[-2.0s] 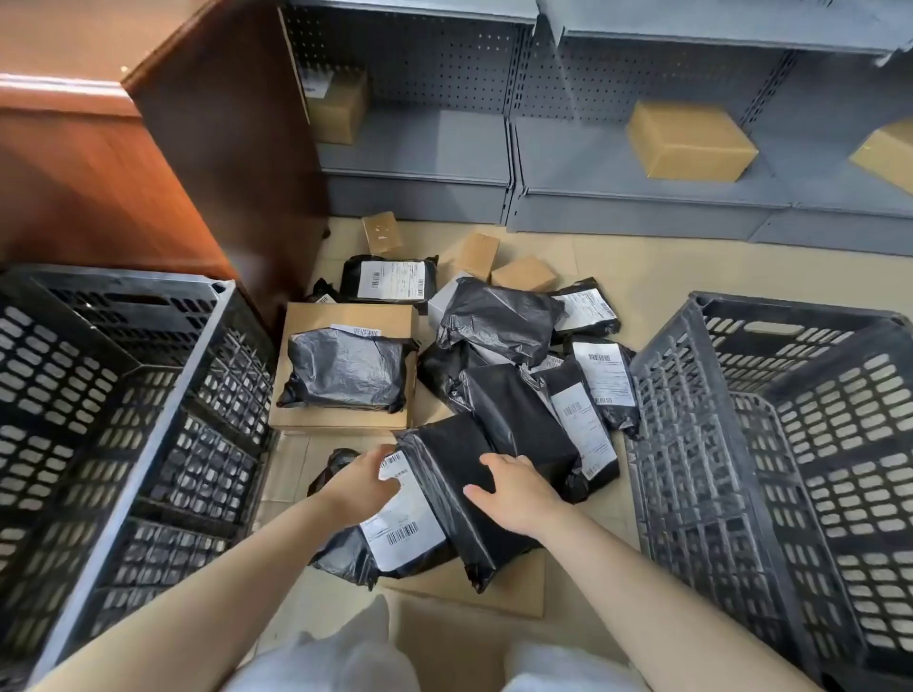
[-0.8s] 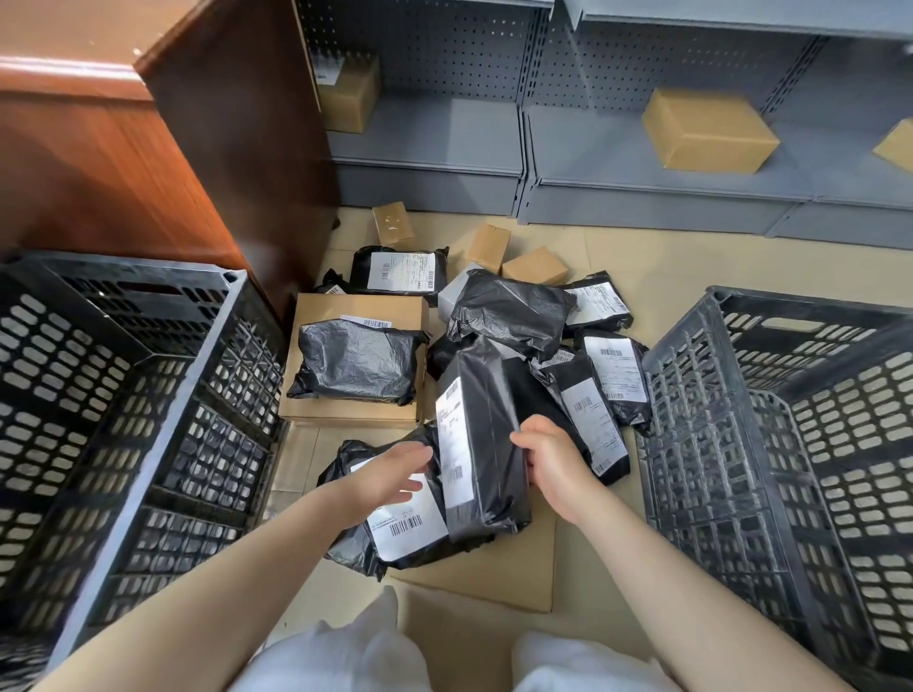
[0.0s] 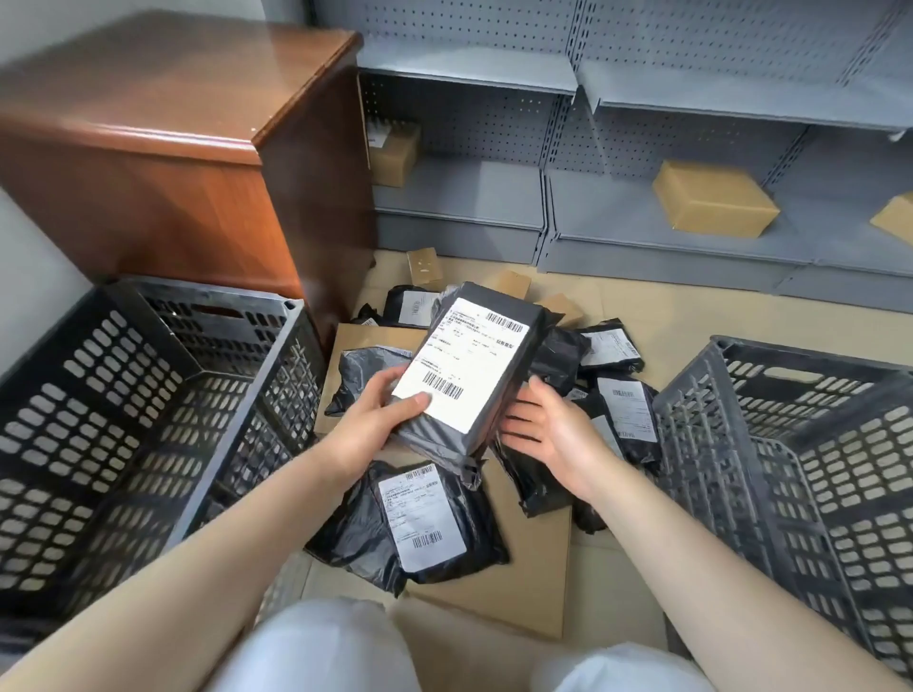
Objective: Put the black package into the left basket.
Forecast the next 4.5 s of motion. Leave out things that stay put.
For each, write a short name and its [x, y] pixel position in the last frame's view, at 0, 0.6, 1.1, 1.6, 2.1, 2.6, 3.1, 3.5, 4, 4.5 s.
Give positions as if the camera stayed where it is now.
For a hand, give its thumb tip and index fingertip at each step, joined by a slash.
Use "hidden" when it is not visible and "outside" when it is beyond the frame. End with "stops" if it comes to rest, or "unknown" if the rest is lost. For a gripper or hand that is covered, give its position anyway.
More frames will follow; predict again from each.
black plastic package with white label: [468, 371] [197, 319] [200, 376] [243, 397] [249, 404] [238, 400] stops
small grey-black plastic package: [365, 374] [365, 374] [365, 374] [365, 374] [365, 374] [365, 374] [365, 374] [393, 378] [393, 380] [398, 395]
left hand: [430, 399]/[421, 372] [160, 347]/[170, 338] [167, 393]/[170, 383] [217, 426]/[221, 418] [227, 435]/[226, 424] [228, 384]/[230, 378] [284, 327]/[291, 308] [368, 388]/[353, 359] [373, 399]/[354, 386] [381, 386]/[362, 393]
right hand: [526, 380]/[502, 392] [285, 347]/[290, 334] [241, 388]/[245, 370] [243, 387]/[250, 358] [246, 391]/[254, 366] [330, 378]/[337, 347] [406, 374]/[416, 347] [428, 397]/[448, 374] [425, 400]/[445, 389] [444, 397]/[438, 406]

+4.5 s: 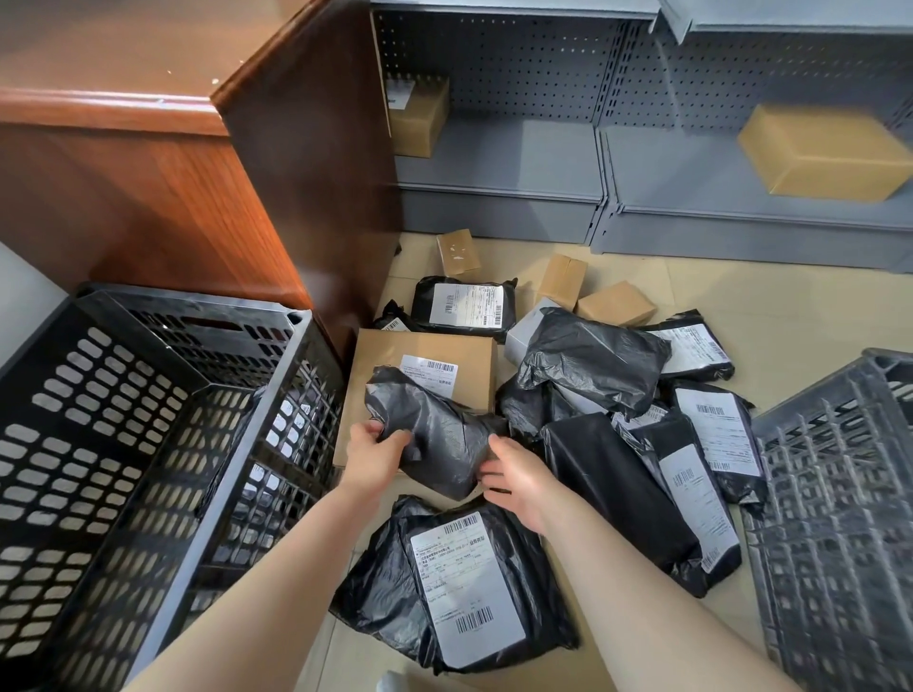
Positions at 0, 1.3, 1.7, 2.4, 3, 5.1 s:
small grey-black plastic package: [432, 431] [419, 396] [446, 356] [304, 343] [135, 488] hidden
left hand: [411, 423]/[388, 428] [369, 378]/[399, 371] [385, 371]/[387, 365] [258, 373]/[261, 355] [86, 523]/[99, 512] unknown
right hand: [492, 434]/[483, 443] [464, 407]/[441, 406] [448, 391]/[461, 371] [380, 370]/[381, 361] [210, 440]/[235, 391] [213, 474]/[235, 407]

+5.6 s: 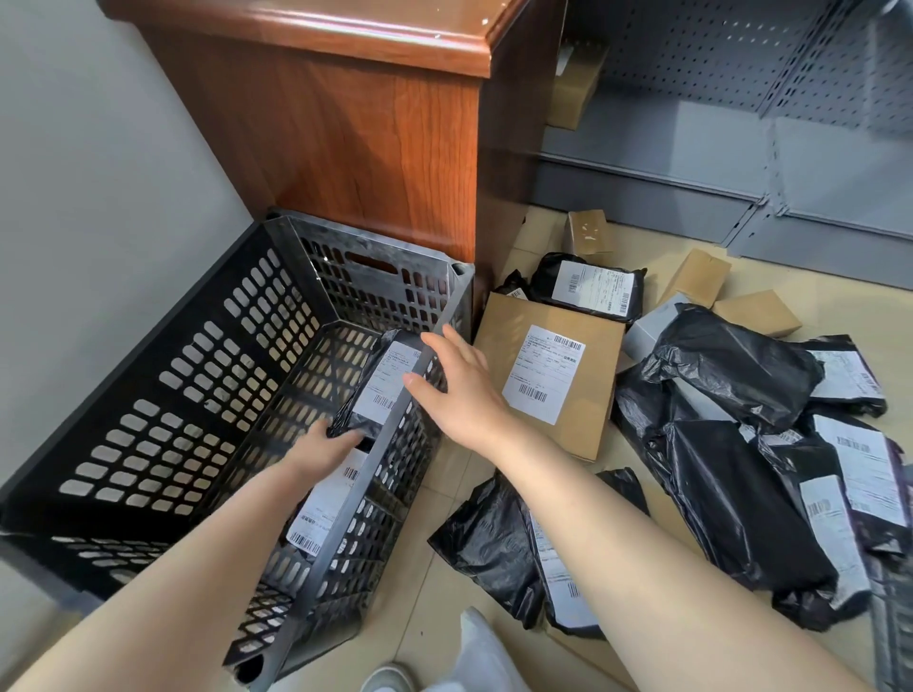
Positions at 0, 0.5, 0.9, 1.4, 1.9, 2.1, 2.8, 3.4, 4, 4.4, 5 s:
squarish black package with white label: [571, 564] [571, 564] [571, 564] [619, 564] [608, 554] [622, 533] [583, 417] [357, 314] [300, 378] [305, 359] [332, 363]
left hand: [361, 424]/[326, 416] [457, 345]/[440, 316] [550, 451]/[519, 420] [567, 538]/[558, 540] [583, 549]/[572, 529] [593, 518]/[575, 508] [540, 422]/[503, 396] [305, 344]/[302, 318] [263, 390]/[254, 378] [272, 371]/[266, 361] [312, 365]/[279, 355]
right hand: [411, 369]/[427, 328] [554, 375]/[565, 341] [674, 442]/[680, 424] [665, 530]/[663, 528] [640, 548]/[633, 548] [643, 534]/[635, 533] [602, 419]/[584, 419] [451, 356]/[454, 344] [403, 385]/[405, 367] stops

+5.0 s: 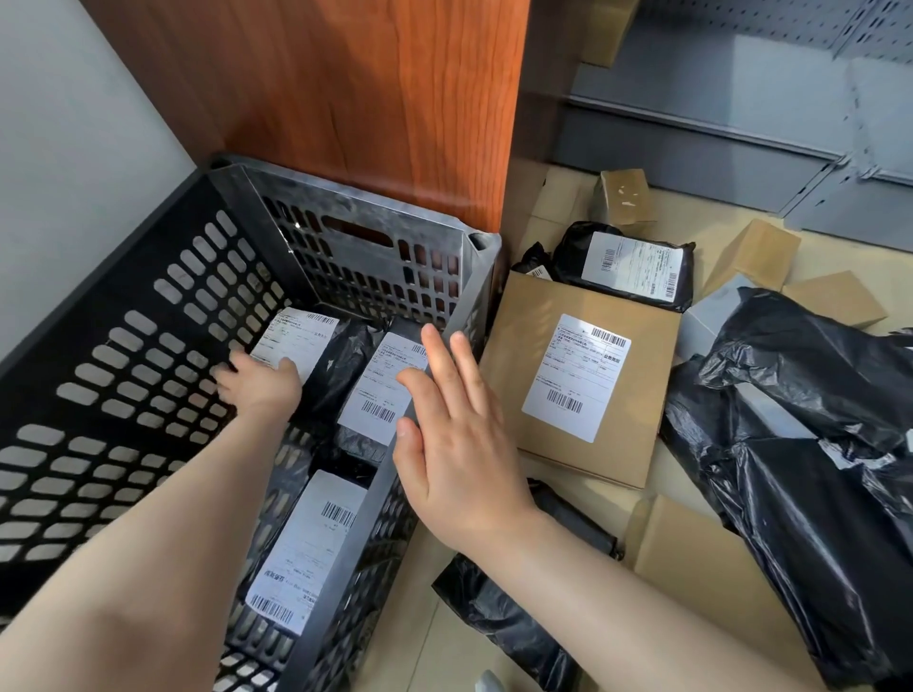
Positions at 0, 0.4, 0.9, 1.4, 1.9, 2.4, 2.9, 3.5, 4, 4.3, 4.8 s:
long black package with white label: [820, 549] [820, 549] [820, 549] [820, 549] [820, 549] [820, 549] [821, 542] [861, 542] [810, 494] [808, 476] [770, 435]
left hand: [284, 363]/[242, 351] [324, 393]/[309, 370] [336, 379]/[318, 350] [345, 307]/[326, 298] [455, 304]/[452, 267] [612, 456]/[597, 413] [626, 533]/[609, 497] [670, 523]/[654, 505] [757, 520]/[742, 523] [761, 534]/[729, 516] [653, 484]/[646, 414]
right hand: [408, 414]/[408, 379] [409, 413]/[407, 378] [407, 415]/[406, 378] [409, 413]/[412, 348] [554, 414]/[558, 341] [811, 515]/[828, 465] [815, 582]/[847, 539] outside [875, 566]/[849, 498] [846, 576]/[812, 494] [783, 427]/[727, 419]

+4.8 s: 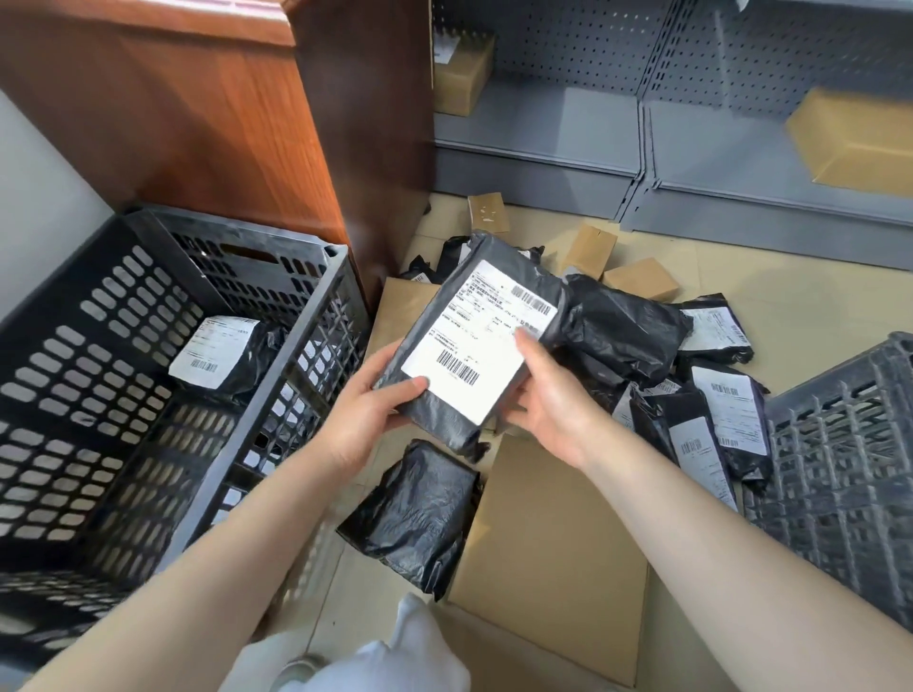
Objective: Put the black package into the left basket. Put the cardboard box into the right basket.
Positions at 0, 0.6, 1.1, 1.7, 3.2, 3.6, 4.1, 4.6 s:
long black package with white label: [474, 342] [243, 308] [126, 390] [156, 461] [169, 467] stops
left hand: [424, 387]/[422, 346] [182, 316]/[188, 304] [79, 388]/[84, 392] [120, 459]/[110, 462] [218, 331]/[216, 311] [369, 334]/[372, 306] [460, 482]/[464, 460] [462, 527]/[475, 494]
right hand: [502, 343]/[486, 348] [238, 326]/[290, 329] [230, 420]/[239, 395] [228, 422]/[242, 402] [266, 405]/[284, 358] [443, 381]/[458, 349] [617, 486]/[641, 506] [626, 523]/[640, 545]

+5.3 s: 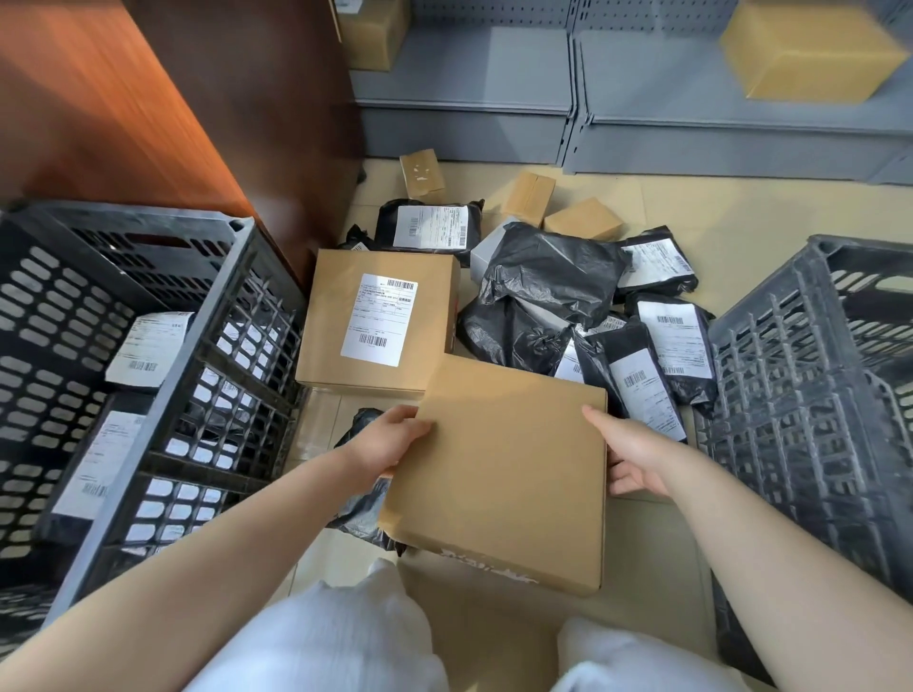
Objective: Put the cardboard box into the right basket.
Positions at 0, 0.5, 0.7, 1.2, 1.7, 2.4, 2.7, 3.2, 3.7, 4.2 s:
flat cardboard box with red sticker: [499, 468] [481, 419] [475, 421] [459, 418] [477, 395] [769, 287] outside outside outside [912, 437]
left hand: [429, 420]/[430, 415] [364, 331]/[386, 365] [367, 334]/[389, 373] [373, 403]/[386, 396] [373, 406]/[387, 367] [613, 258]/[585, 234] [898, 261]/[813, 229] outside [899, 465]/[879, 424] [886, 467]/[869, 376]
right hand: [579, 406]/[590, 428] [587, 319]/[582, 351] [573, 339]/[563, 349] [552, 403]/[540, 393] [553, 368]/[557, 371] [892, 237]/[858, 276] outside outside outside outside

